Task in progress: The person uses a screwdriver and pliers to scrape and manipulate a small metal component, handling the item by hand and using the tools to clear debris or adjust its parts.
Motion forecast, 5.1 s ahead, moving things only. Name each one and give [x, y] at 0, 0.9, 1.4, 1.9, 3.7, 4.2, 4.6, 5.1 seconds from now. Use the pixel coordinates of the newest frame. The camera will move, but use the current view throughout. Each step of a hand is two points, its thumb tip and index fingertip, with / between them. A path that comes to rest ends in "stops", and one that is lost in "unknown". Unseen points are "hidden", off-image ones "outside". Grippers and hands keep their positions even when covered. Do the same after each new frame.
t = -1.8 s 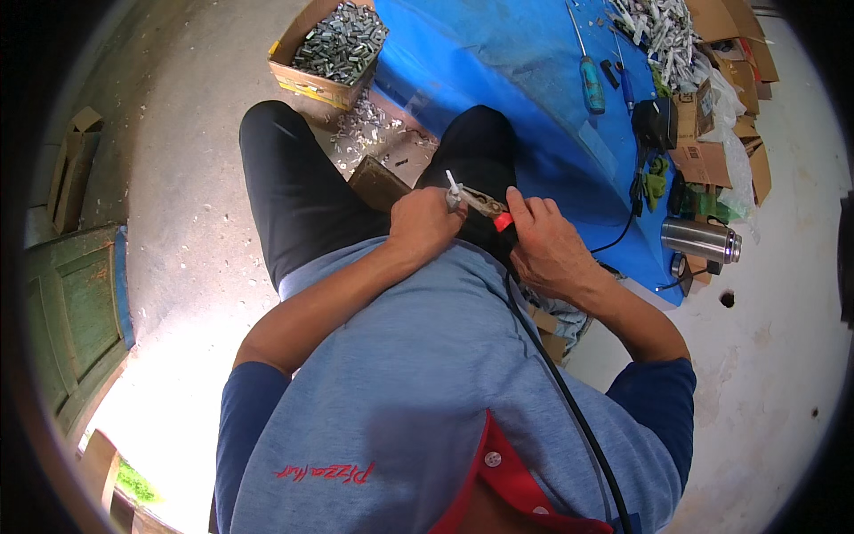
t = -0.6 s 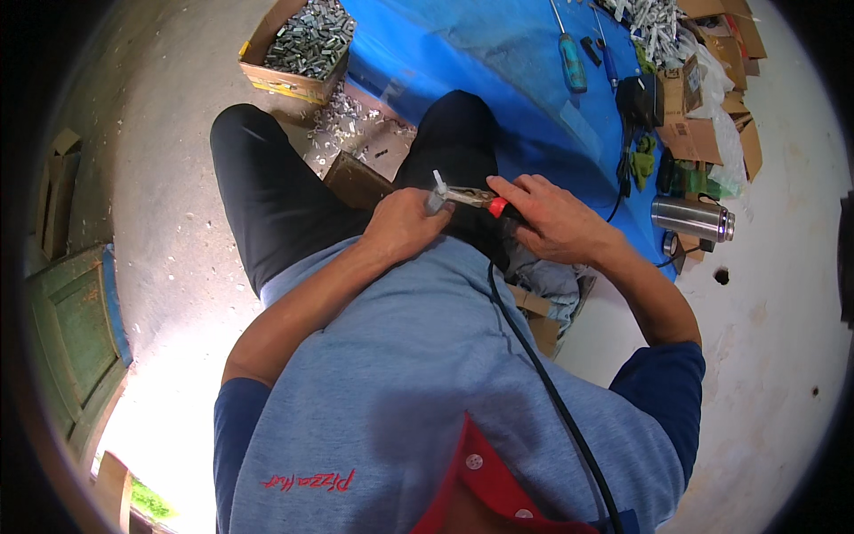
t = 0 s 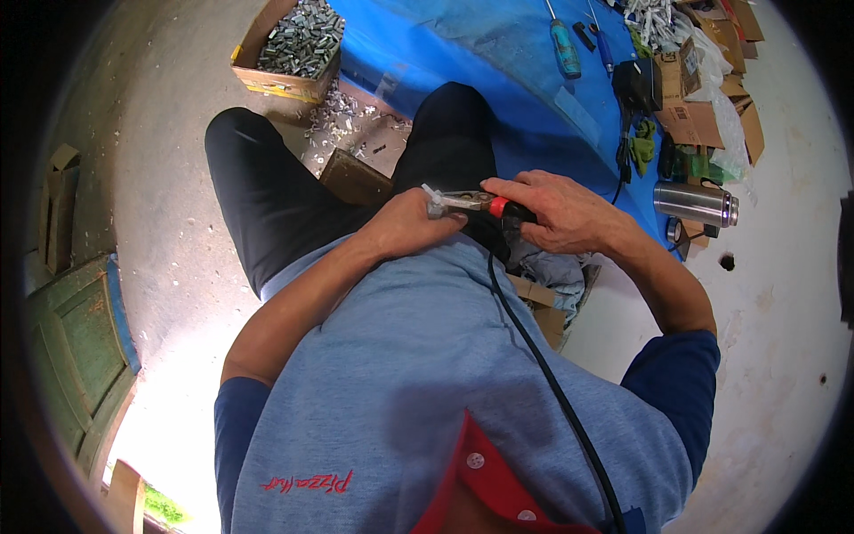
red and black handled pliers: [495, 206] [504, 189] [481, 193] [480, 192] [481, 222] [489, 180] [474, 178] [476, 186]
small metal component with white plastic tip: [435, 203] [417, 182] [421, 186] [422, 188] [423, 191] [413, 180] stops
left hand: [461, 221]/[454, 222] [434, 188]/[427, 205] [438, 193]/[428, 205] [437, 198]/[427, 204] [446, 201]/[449, 210] [431, 186]/[430, 200] [433, 190]/[438, 195] [434, 196]/[435, 202]
right hand: [524, 223]/[489, 185] [518, 209]/[495, 164] [506, 209]/[477, 163] [506, 205]/[484, 167] [503, 255]/[481, 254] [504, 203]/[497, 156] [487, 183]/[486, 152] [495, 191]/[495, 175]

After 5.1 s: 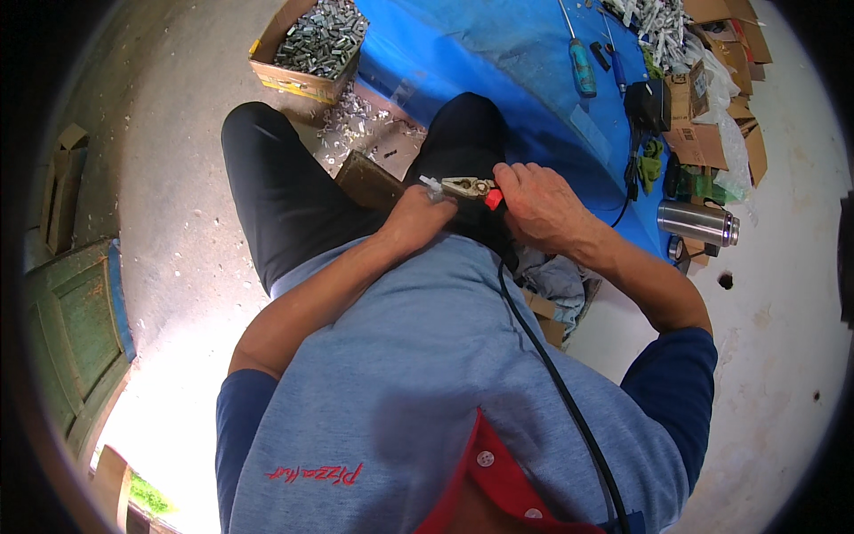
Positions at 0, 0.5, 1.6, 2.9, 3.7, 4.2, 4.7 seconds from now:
red and black handled pliers: [491, 196] [491, 280] [492, 194] [487, 195] [499, 219] [494, 223] [486, 204]
small metal component with white plastic tip: [434, 190] [441, 193] [448, 198] [442, 197] [452, 220] [451, 203] [442, 192]
left hand: [448, 204]/[449, 210] [457, 211]/[453, 222] [457, 212]/[453, 212] [453, 214]/[451, 211] [460, 237]/[444, 241] [459, 217]/[448, 222] [465, 205]/[448, 221]
right hand: [509, 202]/[511, 187] [517, 298]/[486, 300] [514, 204]/[502, 169] [516, 211]/[495, 163] [515, 242]/[508, 235] [502, 246]/[487, 239] [498, 226]/[476, 199]

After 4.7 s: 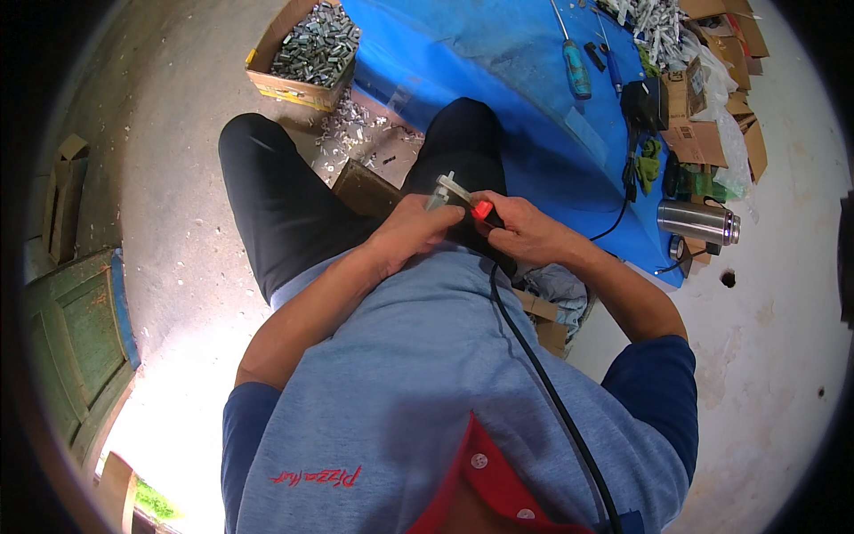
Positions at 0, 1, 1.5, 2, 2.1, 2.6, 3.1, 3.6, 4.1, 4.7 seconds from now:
red and black handled pliers: [482, 210] [472, 194] [490, 201] [488, 215] [485, 210] [488, 191] [482, 210] [483, 182] [484, 188] [496, 197]
small metal component with white plastic tip: [438, 199] [426, 189] [447, 185] [455, 198] [451, 197] [463, 178] [443, 188] [451, 204] [463, 211] [448, 206]
left hand: [460, 212]/[444, 228] [452, 203]/[431, 220] [459, 197]/[443, 225] [466, 207]/[453, 233] [466, 203]/[455, 227] [484, 180]/[463, 211] [457, 194]/[435, 222] [454, 200]/[437, 242] [473, 222]/[448, 244] [465, 219]/[449, 241]
right hand: [494, 232]/[472, 205] [474, 192]/[474, 172] [501, 221]/[487, 197] [497, 229]/[491, 205] [489, 217]/[491, 196] [491, 210]/[474, 196] [495, 237]/[472, 198] [469, 203]/[455, 179] [474, 211]/[465, 186] [491, 219]/[467, 186]

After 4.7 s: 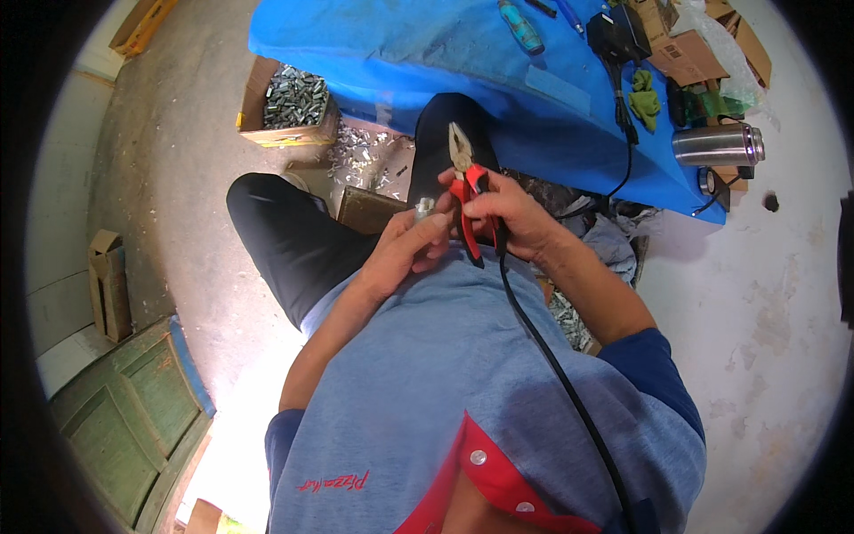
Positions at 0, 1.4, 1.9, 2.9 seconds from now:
red and black handled pliers: [470, 186] [470, 216] [465, 213] [468, 221]
right hand: [466, 209]/[442, 182] [501, 249]/[476, 213] [494, 245]/[470, 209] [497, 252]/[475, 220]

